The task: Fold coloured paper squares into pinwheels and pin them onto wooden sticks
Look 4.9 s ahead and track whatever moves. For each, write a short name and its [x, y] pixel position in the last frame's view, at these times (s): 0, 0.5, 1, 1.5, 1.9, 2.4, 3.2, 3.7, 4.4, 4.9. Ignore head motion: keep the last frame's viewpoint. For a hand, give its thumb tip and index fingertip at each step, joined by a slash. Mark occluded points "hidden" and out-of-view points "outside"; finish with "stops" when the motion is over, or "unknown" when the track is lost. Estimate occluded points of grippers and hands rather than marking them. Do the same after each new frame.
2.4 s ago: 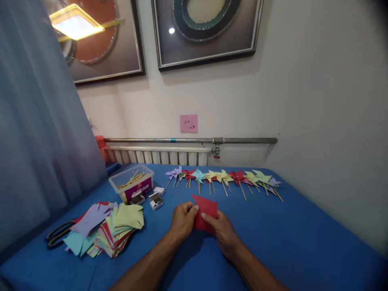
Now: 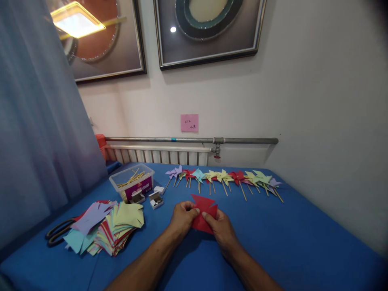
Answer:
red paper square: [204, 214] [204, 214] [204, 216] [201, 215] [199, 216] [201, 219] [201, 221] [201, 221] [203, 225] [203, 225]
left hand: [202, 209]/[196, 211] [202, 209]/[196, 212] [203, 210]/[196, 212] [200, 209]/[194, 211] [200, 210]/[194, 211] [199, 212]/[195, 212] [201, 214]/[195, 214] [199, 215]/[195, 214] [203, 218]/[196, 217] [206, 217]/[196, 217]

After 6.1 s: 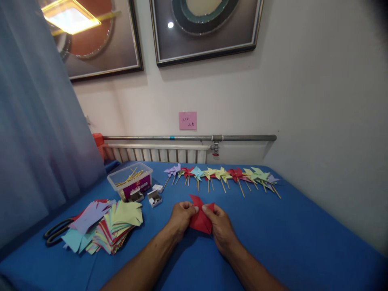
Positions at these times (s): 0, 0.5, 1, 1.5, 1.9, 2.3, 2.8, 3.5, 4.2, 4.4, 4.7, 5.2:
red paper square: [201, 216] [201, 216] [202, 217] [201, 217] [202, 216] [202, 217] [200, 214] [195, 209] [196, 211] [197, 212] [199, 213] [200, 214]
right hand: [202, 204]/[202, 207] [203, 203]/[202, 209] [203, 203]/[203, 207] [202, 203]/[202, 206] [201, 205]/[203, 205] [201, 205]/[202, 206] [203, 203]/[203, 206] [200, 212]/[196, 204] [200, 206]/[199, 209] [200, 205]/[201, 210] [200, 206]/[205, 195] [202, 208]/[206, 196]

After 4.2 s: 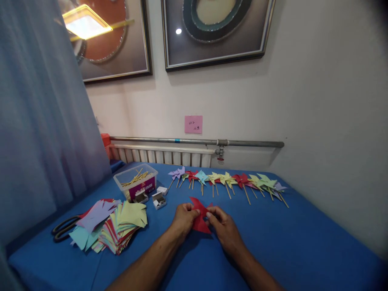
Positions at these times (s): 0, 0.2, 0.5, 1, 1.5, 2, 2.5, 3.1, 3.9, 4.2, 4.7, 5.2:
red paper square: [201, 216] [202, 217] [204, 217] [205, 219] [205, 220] [205, 220] [205, 220] [206, 217] [203, 220] [197, 210] [196, 207] [199, 209]
left hand: [203, 210]/[197, 213] [204, 211]/[197, 213] [205, 212]/[198, 214] [207, 213]/[200, 215] [208, 214]/[200, 216] [207, 215]/[198, 216] [205, 214]/[198, 215] [207, 214]/[200, 216] [207, 218]/[200, 217] [197, 206]/[192, 207] [199, 206]/[193, 210] [202, 209]/[195, 211]
right hand: [206, 211]/[204, 214] [206, 209]/[206, 215] [205, 211]/[210, 200] [207, 213]/[211, 201] [206, 213]/[210, 201] [206, 214]/[210, 201] [203, 214]/[209, 201] [205, 213]/[208, 206] [203, 214]/[206, 207] [204, 221]/[203, 201] [201, 218]/[197, 218] [203, 215]/[204, 222]

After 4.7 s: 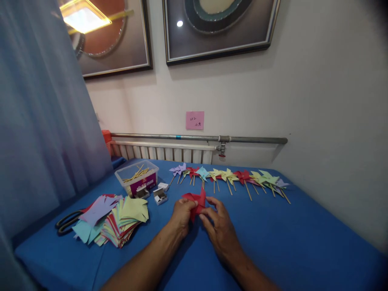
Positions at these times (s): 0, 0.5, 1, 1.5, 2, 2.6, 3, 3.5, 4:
red paper square: [198, 203] [200, 205] [201, 206] [206, 210] stops
left hand: [200, 202]/[194, 205] [204, 204]/[196, 207] [205, 206]/[198, 208] [208, 209]/[203, 214] stops
right hand: [202, 213]/[198, 213] [204, 210]/[205, 217] [205, 211]/[207, 219] [207, 205]/[206, 208] [206, 207]/[205, 209] stops

